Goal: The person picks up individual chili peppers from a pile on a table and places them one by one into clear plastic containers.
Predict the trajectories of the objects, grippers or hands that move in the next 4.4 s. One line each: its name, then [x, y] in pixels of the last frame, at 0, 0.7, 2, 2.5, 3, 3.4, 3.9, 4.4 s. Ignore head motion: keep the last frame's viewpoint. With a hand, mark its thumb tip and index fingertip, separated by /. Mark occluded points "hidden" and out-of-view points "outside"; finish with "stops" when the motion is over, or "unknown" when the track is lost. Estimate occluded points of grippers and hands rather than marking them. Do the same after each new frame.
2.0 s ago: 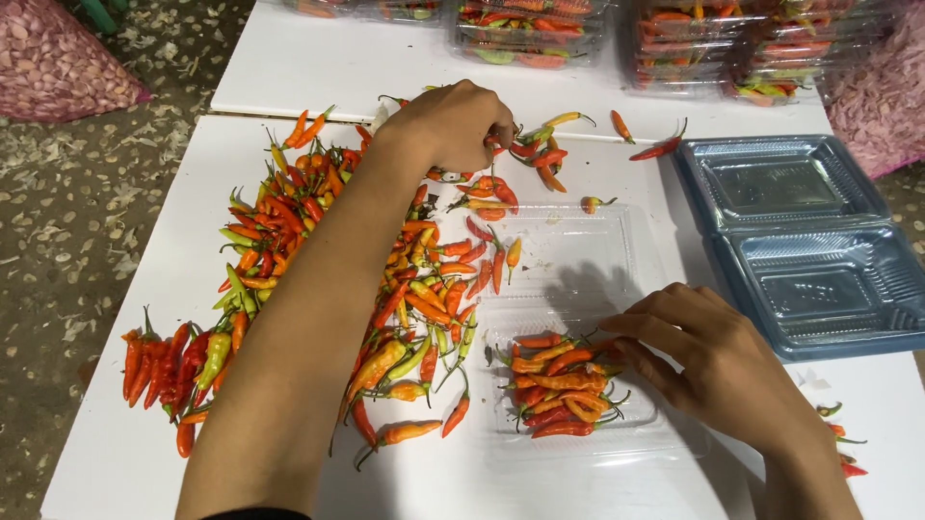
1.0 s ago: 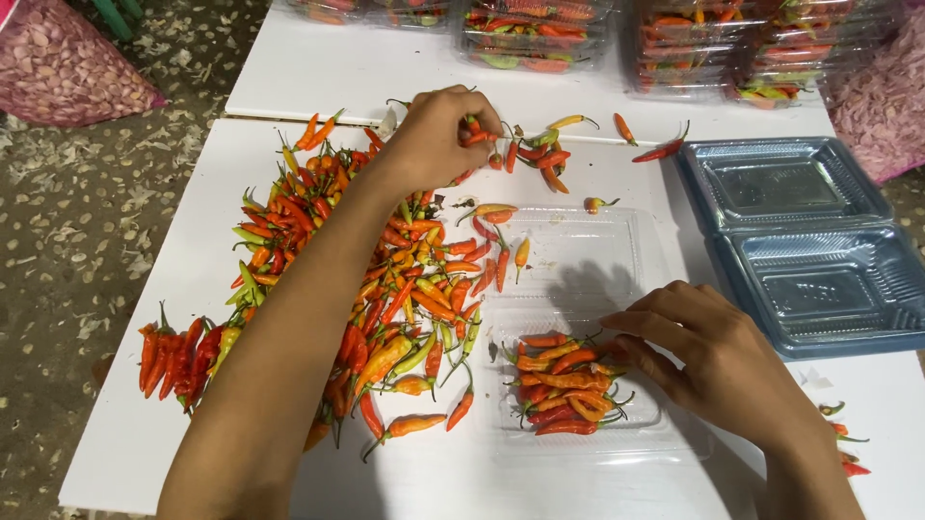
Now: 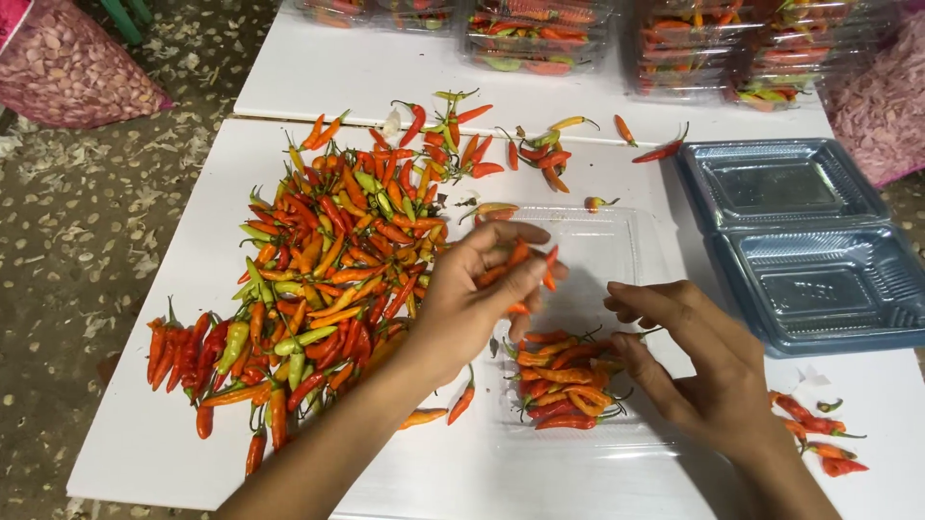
handful of red-orange chilies: [519, 272] [515, 295] [526, 282] [525, 277] [543, 282] [545, 290] [565, 306] [579, 330]
slim orange chili pepper: hidden hidden [591, 332] [631, 307] [638, 312] [631, 323] [628, 376] [633, 400]
left hand: [542, 266]/[545, 248] [528, 281]/[534, 269] [514, 276]/[530, 265] [516, 290]/[535, 263] [535, 284]/[548, 272] [535, 290]/[544, 282] [567, 329]/[566, 302] [574, 348]/[596, 319]
right hand: [620, 336]/[615, 291] [639, 337]/[633, 319] [638, 331]/[635, 332] [678, 306]/[672, 317] [680, 326]/[674, 334] [675, 324]/[669, 330] [665, 358]/[656, 358] [635, 362]/[633, 318]

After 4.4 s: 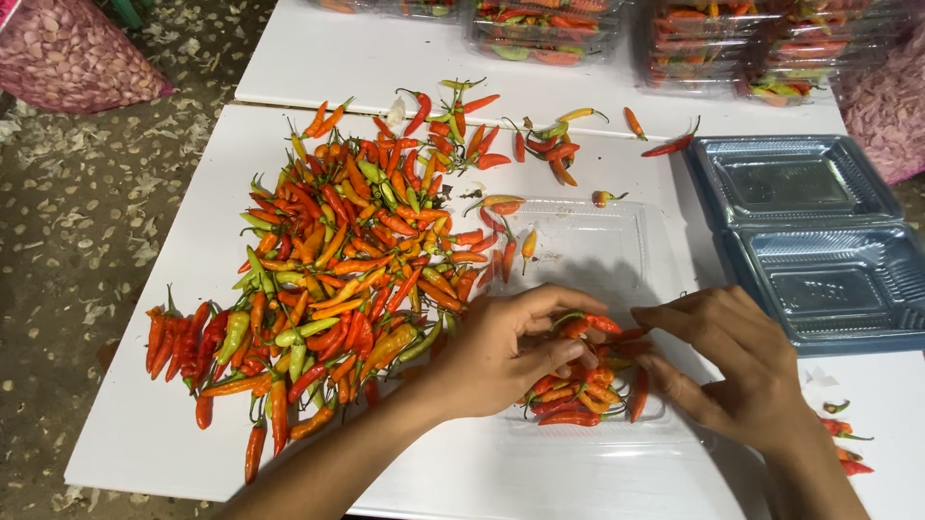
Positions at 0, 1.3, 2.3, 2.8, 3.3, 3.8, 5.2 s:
handful of red-orange chilies: [587, 326] [585, 357] hidden hidden hidden hidden hidden
handful of red, orange and green chilies: [551, 146] [551, 146] [559, 155] [562, 159] [494, 122] [432, 139] [490, 135]
left hand: [582, 345]/[605, 316] [598, 369]/[597, 349] [517, 161]/[593, 140] [547, 153]/[547, 154] [517, 125]/[517, 124] [426, 111]/[444, 99] [486, 156]/[485, 140]
right hand: [644, 360]/[642, 315] [687, 323]/[677, 326] [638, 363]/[627, 356] [643, 359]/[633, 351] [641, 359]/[632, 352] [638, 363]/[620, 350] [638, 359]/[619, 342]

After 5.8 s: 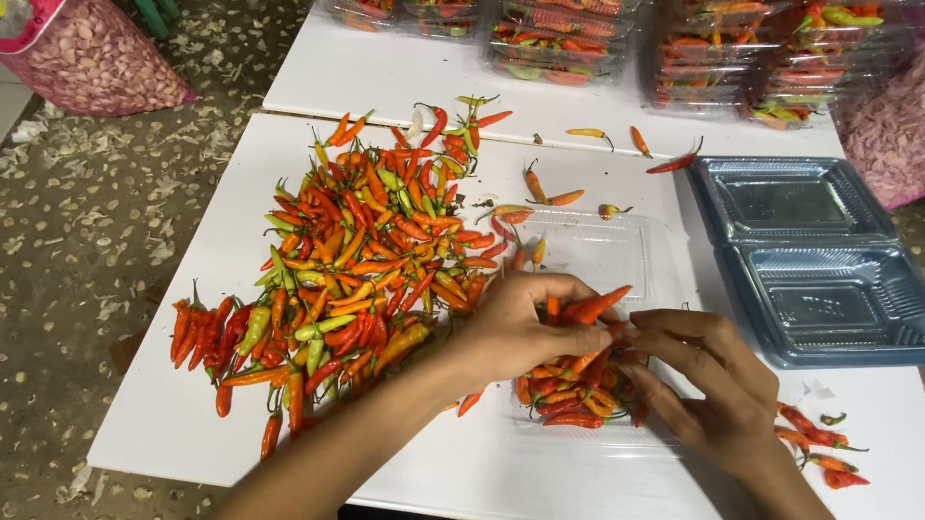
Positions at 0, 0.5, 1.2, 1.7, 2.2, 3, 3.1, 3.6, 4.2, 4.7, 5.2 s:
handful of red, orange and green chilies: [567, 312] [537, 287] [518, 288] [577, 374] [552, 339] [556, 315] [558, 319] [547, 329] [538, 325] [565, 345] [571, 353]
plump orange chili pepper: [597, 305] [641, 352] [645, 390] [637, 382] [626, 372] [626, 372] [626, 372] [626, 372] [626, 372] [626, 372] hidden
long red chili pepper: hidden hidden hidden hidden [653, 347] [671, 335] [671, 333] [678, 329] [679, 331] [682, 345] [633, 380]
left hand: [612, 339]/[614, 322] [556, 290]/[573, 288] [515, 271]/[559, 274] [594, 385]/[565, 392] [593, 344]/[603, 337] [562, 306]/[594, 305] [573, 316]/[592, 304] [596, 336]/[598, 345] [579, 327]/[599, 319] [597, 355]/[591, 329] [589, 369]/[582, 361]
right hand: [631, 366]/[631, 337] [669, 369]/[660, 340] [665, 387]/[649, 371] [630, 393]/[618, 362] [701, 350]/[704, 340] [712, 336]/[715, 328] [712, 331]/[714, 329] [722, 327]/[725, 324] [722, 329]/[725, 326] [727, 336]/[716, 328] [666, 367]/[647, 371]

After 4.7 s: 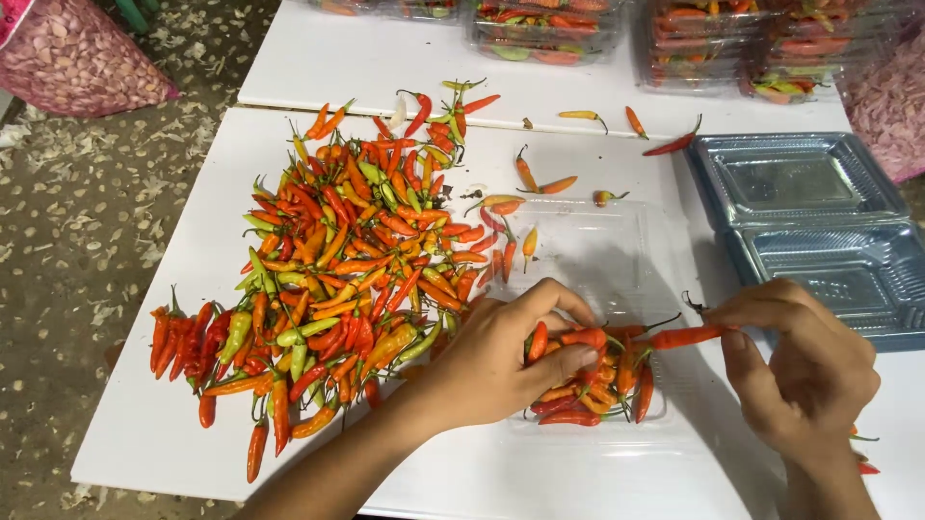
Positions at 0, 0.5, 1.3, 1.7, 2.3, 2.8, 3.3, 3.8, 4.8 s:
clear plastic clamshell container: [587, 321] [587, 321] [587, 321] [587, 321] [585, 319] [587, 321] [590, 319] [599, 314] [603, 310]
long red chili pepper: [684, 337] [634, 374] [647, 419] stops
left hand: [592, 352]/[586, 324] [586, 365]/[578, 357] [513, 285]/[542, 275] [490, 267]/[473, 247] [447, 250]/[443, 231] [535, 257]/[517, 217] [533, 272]/[549, 261] [523, 306]/[512, 296] [506, 299]/[515, 297]
right hand: [731, 327]/[720, 319] [666, 361]/[647, 365] [695, 303]/[687, 298] [675, 299]/[685, 257] [679, 298]/[690, 248] [683, 300]/[696, 246] [682, 300]/[694, 248] [692, 300]/[711, 233] [710, 294]/[716, 287]

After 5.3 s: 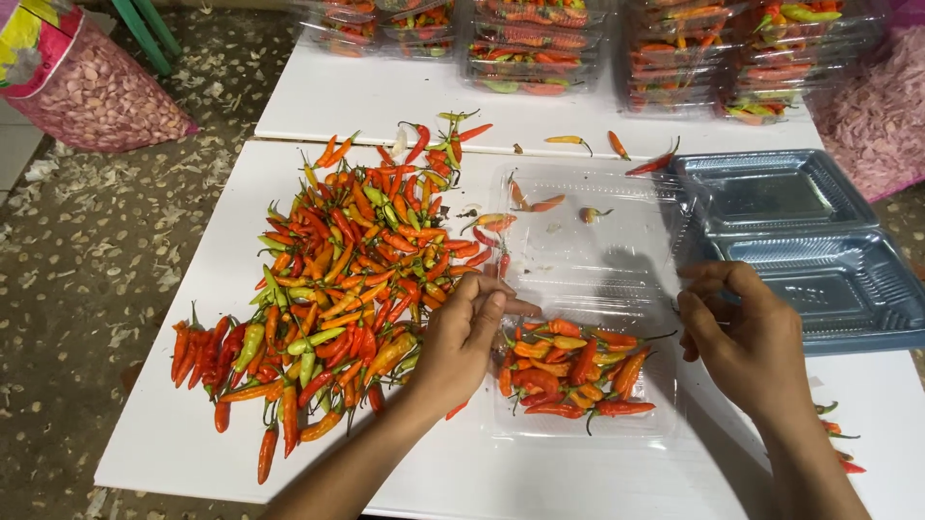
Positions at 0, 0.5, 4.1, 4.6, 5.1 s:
clear plastic clamshell container: [581, 303] [569, 275] [746, 223] stops
stack of bluish plastic containers: [786, 240] hidden [617, 337] stops
handful of yellow and orange chilies: hidden hidden [493, 227] [493, 239] [441, 198]
stubby yellowish chili pepper: [588, 214] [588, 214] hidden hidden [469, 202]
left hand: [501, 297]/[505, 302] [475, 272]/[477, 281] [481, 266]/[519, 199] [475, 240]/[495, 237] [454, 204]/[470, 194]

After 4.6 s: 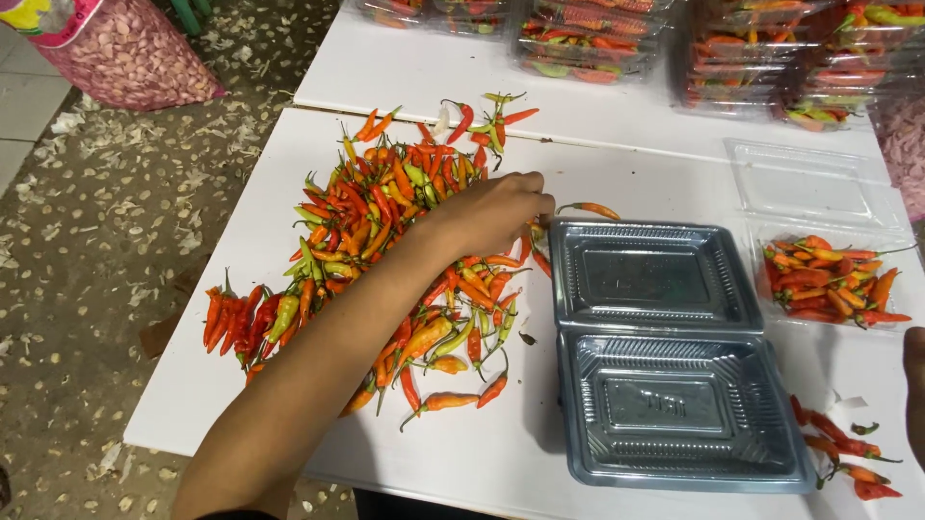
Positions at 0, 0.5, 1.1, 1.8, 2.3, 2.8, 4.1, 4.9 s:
stack of bluish plastic containers: [666, 341] [666, 341] [666, 341] [666, 341] [662, 336] [657, 320] [665, 313] [665, 313]
handful of yellow and orange chilies: [536, 228] [495, 181] [549, 290] [527, 267] [523, 258] [525, 260] [571, 302] [570, 307]
stubby yellowish chili pepper: hidden [521, 188] [583, 259] [633, 287] [606, 363] [600, 344] hidden hidden
small orange chili pepper: hidden hidden [576, 274] [549, 272] [544, 264] [545, 268] [620, 327] [643, 326]
left hand: [517, 229]/[538, 226] [508, 189]/[526, 179] [577, 265]/[591, 247] [554, 259]/[570, 239] [548, 250]/[560, 236] [550, 254]/[563, 240] [611, 313]/[617, 306] [620, 321]/[625, 304]

